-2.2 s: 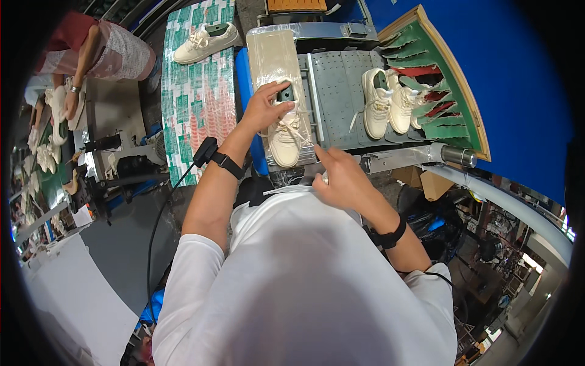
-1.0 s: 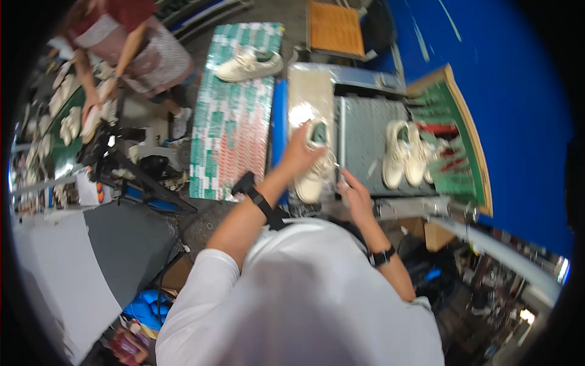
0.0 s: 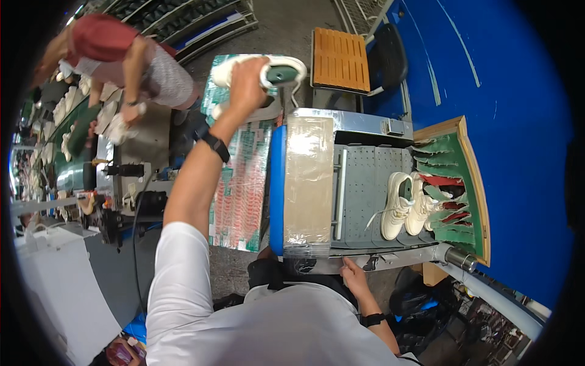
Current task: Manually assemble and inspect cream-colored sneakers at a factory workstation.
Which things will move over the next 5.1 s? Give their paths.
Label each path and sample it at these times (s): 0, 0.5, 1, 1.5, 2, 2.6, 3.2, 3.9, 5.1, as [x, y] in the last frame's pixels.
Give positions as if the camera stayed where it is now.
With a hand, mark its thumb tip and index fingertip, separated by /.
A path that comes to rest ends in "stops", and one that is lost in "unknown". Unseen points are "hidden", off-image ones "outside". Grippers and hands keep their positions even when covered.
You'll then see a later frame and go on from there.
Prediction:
cream sneaker with green last: [259, 72] [236, 66] stops
cream sneaker with green last: [396, 206] [396, 206] [388, 203] [317, 218] [317, 221] [316, 211] [319, 219] [317, 219] [322, 215]
thin metal hand tool: [343, 262] [357, 260] [357, 270] [342, 259] hidden hidden [280, 251] [332, 241] [362, 224]
left hand: [265, 82]/[267, 61] [273, 100]/[270, 83] [394, 210]/[384, 190] [322, 229]/[305, 202] [300, 195]/[292, 166] [315, 202]/[320, 174] [320, 202]/[321, 176] [325, 200]/[320, 175] [321, 218]/[301, 192]
right hand: [345, 269]/[346, 259] [355, 272]/[354, 263] [359, 281]/[355, 269] [344, 268]/[342, 255] [315, 248]/[321, 220] [294, 262]/[295, 234] [292, 265]/[281, 251] [326, 263]/[333, 238] [359, 238]/[358, 223]

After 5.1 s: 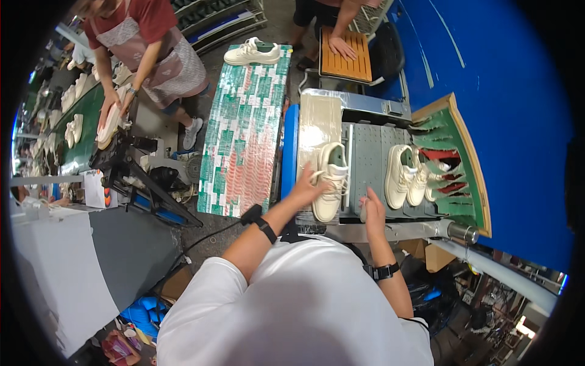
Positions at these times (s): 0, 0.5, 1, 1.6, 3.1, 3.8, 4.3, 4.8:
cream sneaker with green last: [329, 181] [295, 162] [252, 73] [245, 71] stops
cream sneaker with green last: [399, 177] [399, 177] [399, 177] [406, 168] [327, 194] [325, 192] stops
thin metal hand tool: [367, 189] [362, 210] [356, 234] [366, 234] hidden hidden [306, 207] [339, 184]
left hand: [329, 185]/[308, 163] [298, 164]/[298, 154] [256, 90]/[257, 77] [406, 190]/[390, 164] [295, 162]/[285, 149] [327, 169]/[321, 147] [325, 170]/[321, 150] [334, 173]/[323, 147]
right hand: [365, 201]/[363, 190] [366, 214]/[365, 207] [358, 240]/[357, 232] [369, 243]/[366, 235] [324, 212]/[326, 186] [325, 197]/[318, 186] [321, 223]/[308, 206] [337, 207]/[342, 182]

